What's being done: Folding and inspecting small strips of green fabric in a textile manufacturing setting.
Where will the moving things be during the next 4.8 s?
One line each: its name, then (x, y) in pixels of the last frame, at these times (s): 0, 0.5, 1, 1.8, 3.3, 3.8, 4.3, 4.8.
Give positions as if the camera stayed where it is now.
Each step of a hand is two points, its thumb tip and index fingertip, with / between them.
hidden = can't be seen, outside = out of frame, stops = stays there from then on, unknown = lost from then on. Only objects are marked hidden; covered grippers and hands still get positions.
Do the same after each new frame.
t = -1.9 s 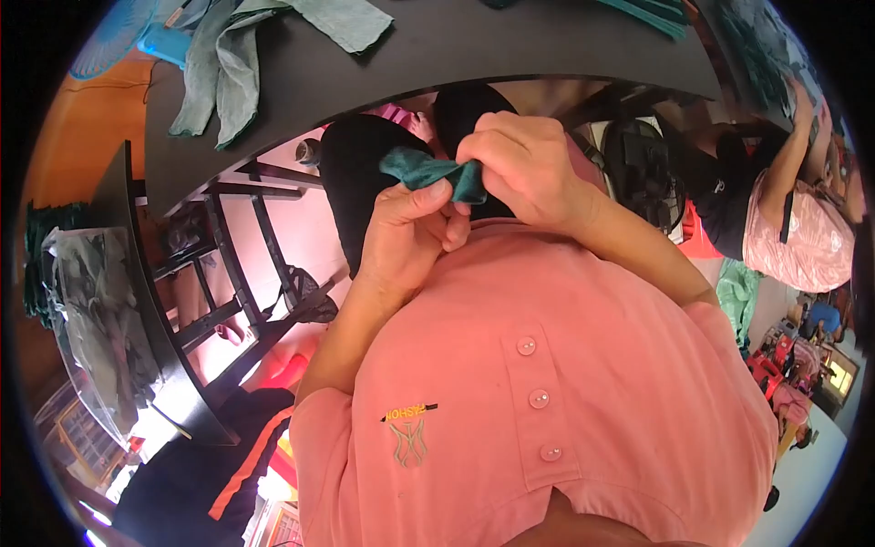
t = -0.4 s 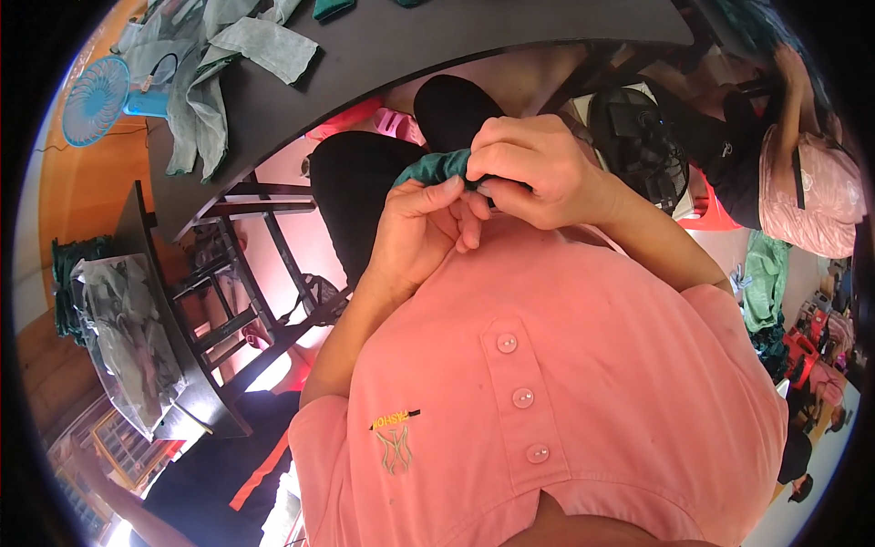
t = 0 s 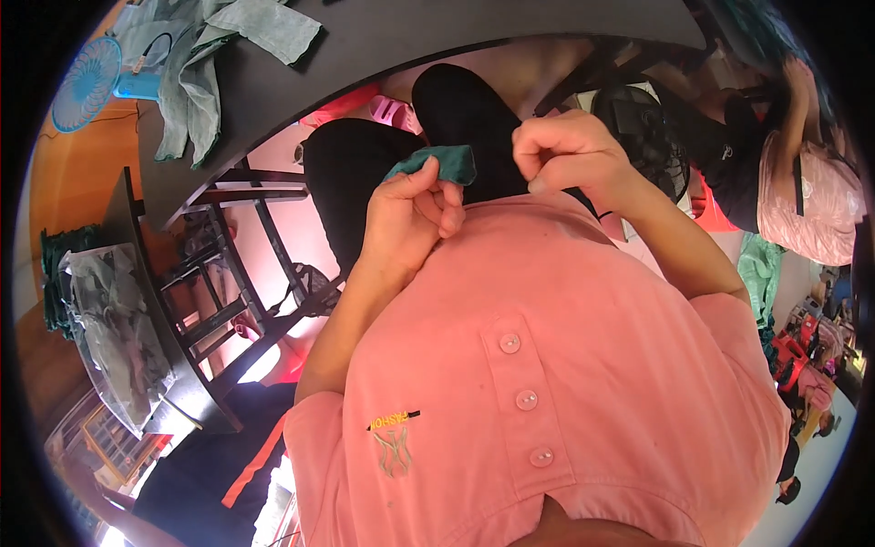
dark green fabric strip: (440, 163) (434, 165) (430, 156) (501, 218) hidden hidden hidden hidden
grey-green fabric strip with dark green inner side: (271, 26) (271, 26) (271, 26) (271, 26) (251, 25) (234, 22) (307, 46) (401, 110)
left hand: (422, 154)/(451, 172) (458, 167)/(471, 184) (472, 174)/(474, 181) (445, 201)/(514, 129) (290, 67)/(283, 58) (309, 78)/(299, 71) (308, 50)/(306, 52) (390, 121)/(395, 118)
right hand: (538, 195)/(542, 179) (495, 169)/(490, 165) (470, 157)/(483, 180) (569, 214)/(590, 172) outside (265, 51)/(283, 32) (328, 34)/(327, 44) (424, 105)/(423, 111)

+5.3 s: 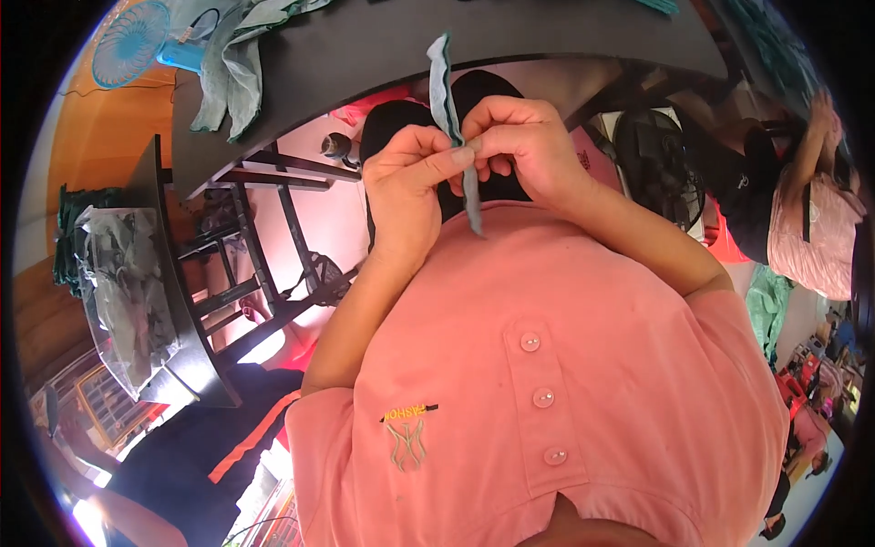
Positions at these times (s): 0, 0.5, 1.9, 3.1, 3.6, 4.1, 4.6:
grey-green fabric strip with dark green inner side: (458, 141) (446, 154) (463, 145) (474, 155) (466, 152) (481, 144) (482, 144)
left hand: (463, 151)/(452, 151) (443, 160)/(435, 161) (474, 167)/(464, 166) (463, 156)/(455, 154) (460, 155)/(456, 150) (473, 142)/(477, 133) (474, 150)/(486, 128)
right hand: (479, 143)/(473, 148) (465, 161)/(459, 160) (488, 151)/(480, 158) (488, 151)/(483, 159) (477, 154)/(477, 155) (489, 141)/(487, 145) (501, 155)/(501, 163)

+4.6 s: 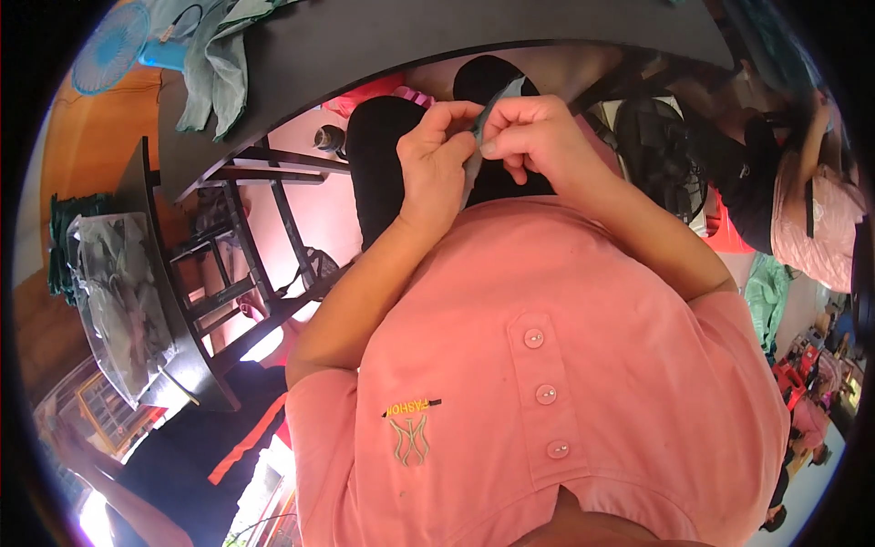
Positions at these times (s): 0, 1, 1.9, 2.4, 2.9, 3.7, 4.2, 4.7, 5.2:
grey-green fabric strip with dark green inner side: (477, 134) (456, 134) (477, 129) (481, 151) (475, 162) (473, 156) (473, 165) (475, 145) (485, 158)
left hand: (470, 139)/(482, 116) (450, 139)/(455, 118) (461, 140)/(483, 113) (465, 158)/(482, 147) (467, 157)/(477, 140) (472, 148)/(483, 136) (473, 163)/(491, 149) (464, 143)/(480, 128) (472, 154)/(479, 140)
right hand: (498, 145)/(498, 153) (460, 133)/(462, 130) (489, 138)/(494, 138) (503, 147)/(508, 144) (491, 182)/(498, 178) (507, 138)/(502, 137) (504, 147)/(503, 142) (486, 149)/(479, 134) (497, 139)/(488, 124)

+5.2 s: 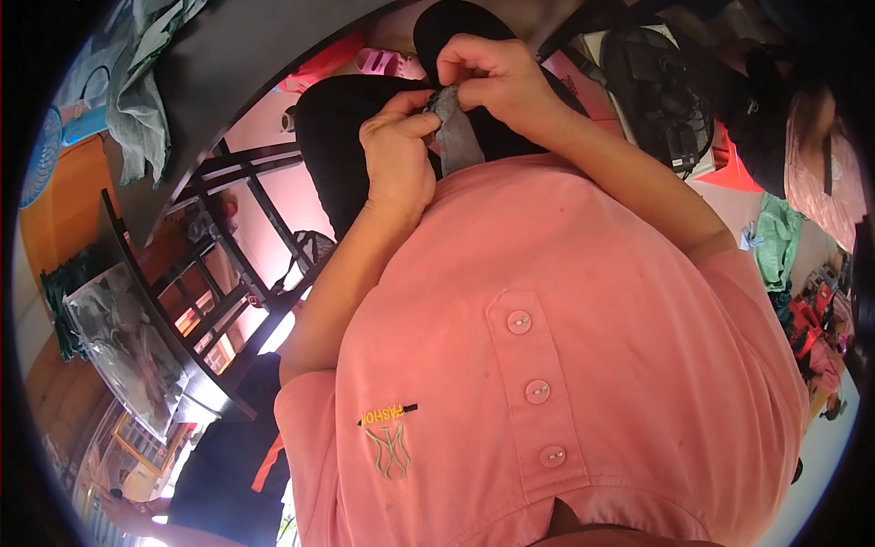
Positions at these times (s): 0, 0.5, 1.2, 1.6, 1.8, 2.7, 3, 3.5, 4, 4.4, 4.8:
grey-green fabric strip with dark green inner side: (451, 120) (468, 116) (514, 114) (425, 104) (425, 108) (456, 112) (405, 100) (413, 110) (422, 110) (421, 106) (451, 114)
left hand: (435, 118)/(441, 99) (454, 110)/(459, 103) (502, 114)/(528, 174) (387, 111)/(457, 147) (394, 110)/(472, 120) (424, 117)/(483, 144) (376, 108)/(442, 93) (389, 115)/(457, 117) (415, 110)/(473, 121) (398, 100)/(446, 110) (414, 128)/(439, 126)
right hand: (461, 96)/(447, 82) (474, 90)/(463, 77) (415, 102)/(410, 102) (453, 73)/(450, 63) (469, 108)/(470, 92) (491, 98)/(474, 101) (519, 166)/(515, 153) (469, 103)/(465, 87) (474, 116)/(485, 103) (481, 85)/(498, 119) (491, 108)/(516, 131)

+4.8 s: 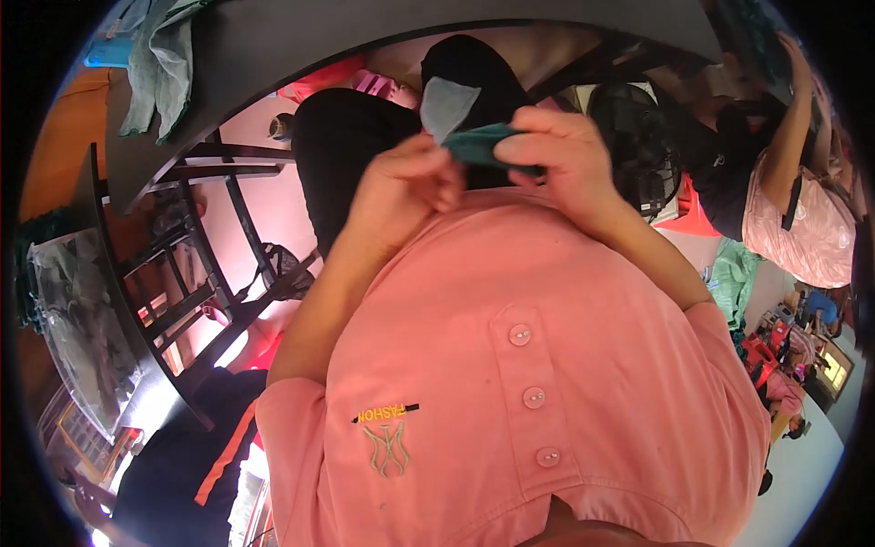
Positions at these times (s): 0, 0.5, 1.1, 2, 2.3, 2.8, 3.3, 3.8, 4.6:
grey-green fabric strip with dark green inner side: (468, 138) (505, 123) (501, 151) (483, 145) (467, 136) (458, 137) (462, 141) (456, 152) (470, 136)
left hand: (428, 146)/(450, 148) (506, 139)/(498, 140) (484, 141)/(483, 134) (474, 148)/(468, 137) (459, 132)/(452, 125) (443, 131)/(435, 115) (444, 136)/(443, 110) (447, 146)/(448, 124) (455, 144)/(460, 133)
right hand: (507, 138)/(525, 162) (527, 155)/(535, 148) (520, 189)/(525, 174) (516, 189)/(532, 174) (504, 181)/(530, 167) (501, 180)/(518, 171) (465, 122)/(467, 97) (486, 125)/(474, 117) (499, 125)/(493, 117)

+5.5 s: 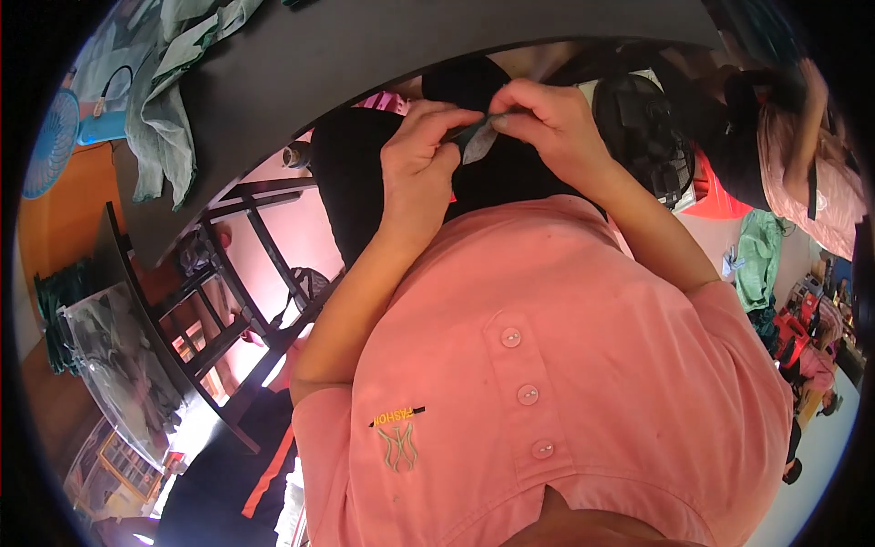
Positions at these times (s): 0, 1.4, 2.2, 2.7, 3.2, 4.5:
grey-green fabric strip with dark green inner side: (474, 138) (467, 149) (465, 160) (478, 169) (480, 172) (484, 162)
left hand: (456, 149)/(473, 119) (470, 157)/(479, 142) (459, 159)/(464, 139) (478, 175)/(486, 158) (474, 175)/(480, 162) (478, 159)/(484, 156)
right hand: (504, 121)/(502, 108) (481, 173)/(491, 165) (486, 155)/(485, 153) (507, 168)/(508, 164) (503, 158)/(504, 157) (494, 152)/(489, 138)

